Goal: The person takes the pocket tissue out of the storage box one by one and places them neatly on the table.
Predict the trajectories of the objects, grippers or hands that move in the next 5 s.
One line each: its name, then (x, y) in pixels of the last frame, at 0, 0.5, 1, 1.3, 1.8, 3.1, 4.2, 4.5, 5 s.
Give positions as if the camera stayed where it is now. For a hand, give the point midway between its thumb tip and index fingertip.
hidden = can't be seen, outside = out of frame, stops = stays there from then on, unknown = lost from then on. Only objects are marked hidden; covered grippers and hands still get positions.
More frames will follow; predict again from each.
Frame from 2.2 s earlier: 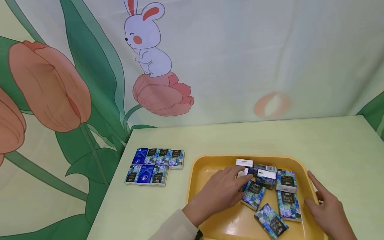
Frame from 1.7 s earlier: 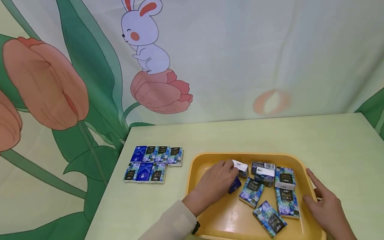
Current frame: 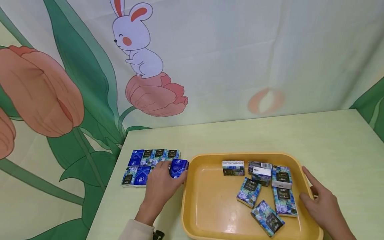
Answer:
dark blue tissue pack: (178, 169) (170, 176) stops
blue floral tissue pack: (233, 168) (233, 168) (233, 168) (233, 168) (234, 168) (207, 174) (129, 199) (123, 196) (123, 196)
left hand: (177, 162) (168, 168) (180, 158) (198, 155) (221, 160) (204, 167) (133, 190) (127, 188) (139, 181)

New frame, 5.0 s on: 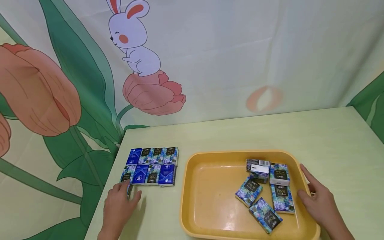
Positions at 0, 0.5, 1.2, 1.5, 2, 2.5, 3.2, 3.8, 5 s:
blue floral tissue pack: (249, 191) (249, 191) (249, 191) (249, 191) (251, 191) (244, 186) (214, 179) (164, 187) (135, 196)
left hand: (137, 179) (171, 168) (218, 167) (230, 171) (239, 186) (230, 180) (207, 173) (162, 178) (188, 176)

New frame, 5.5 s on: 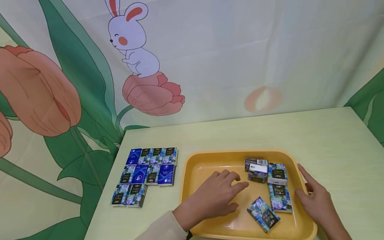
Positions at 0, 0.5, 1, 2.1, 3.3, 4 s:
blue floral tissue pack: (263, 214) (265, 217) (255, 211) (164, 187) (148, 192) (148, 192)
left hand: (233, 187) (252, 204) (241, 200) (163, 180) (184, 166) (237, 165)

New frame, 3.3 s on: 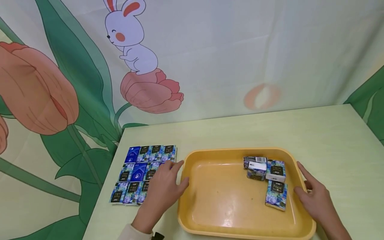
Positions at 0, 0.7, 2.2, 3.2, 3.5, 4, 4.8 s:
blue floral tissue pack: (257, 171) (257, 171) (232, 170) (161, 192) stops
left hand: (183, 164) (236, 163) (222, 165) (161, 184) (160, 186) (171, 172) (232, 163)

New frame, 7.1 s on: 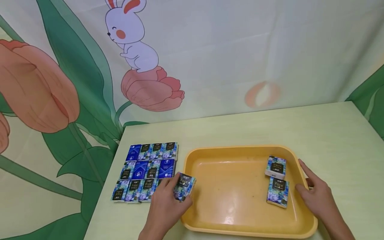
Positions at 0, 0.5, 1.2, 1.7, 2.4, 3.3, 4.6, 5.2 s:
blue floral tissue pack: (184, 187) (142, 209) (117, 211) (114, 212) stops
blue floral tissue pack: (276, 167) (276, 167) (276, 167) (276, 167) (276, 167) (277, 168) (175, 181) (132, 212)
left hand: (182, 176) (143, 198) (119, 203) (144, 183) (228, 155) (265, 167) (175, 172) (134, 205)

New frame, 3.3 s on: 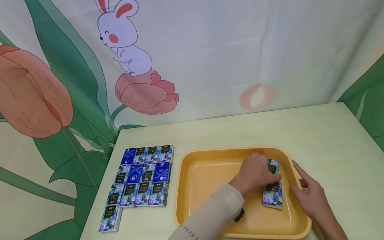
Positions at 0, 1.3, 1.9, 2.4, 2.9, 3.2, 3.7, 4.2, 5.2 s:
blue floral tissue pack: (271, 169) (170, 185) (127, 217) (126, 216) (125, 218) stops
blue floral tissue pack: (272, 194) (272, 194) (272, 194) (272, 194) (272, 194) (272, 194) (272, 194) (274, 193) (180, 189)
left hand: (259, 168) (170, 174) (129, 209) (132, 205) (174, 180) (207, 175) (248, 191) (263, 197) (179, 183)

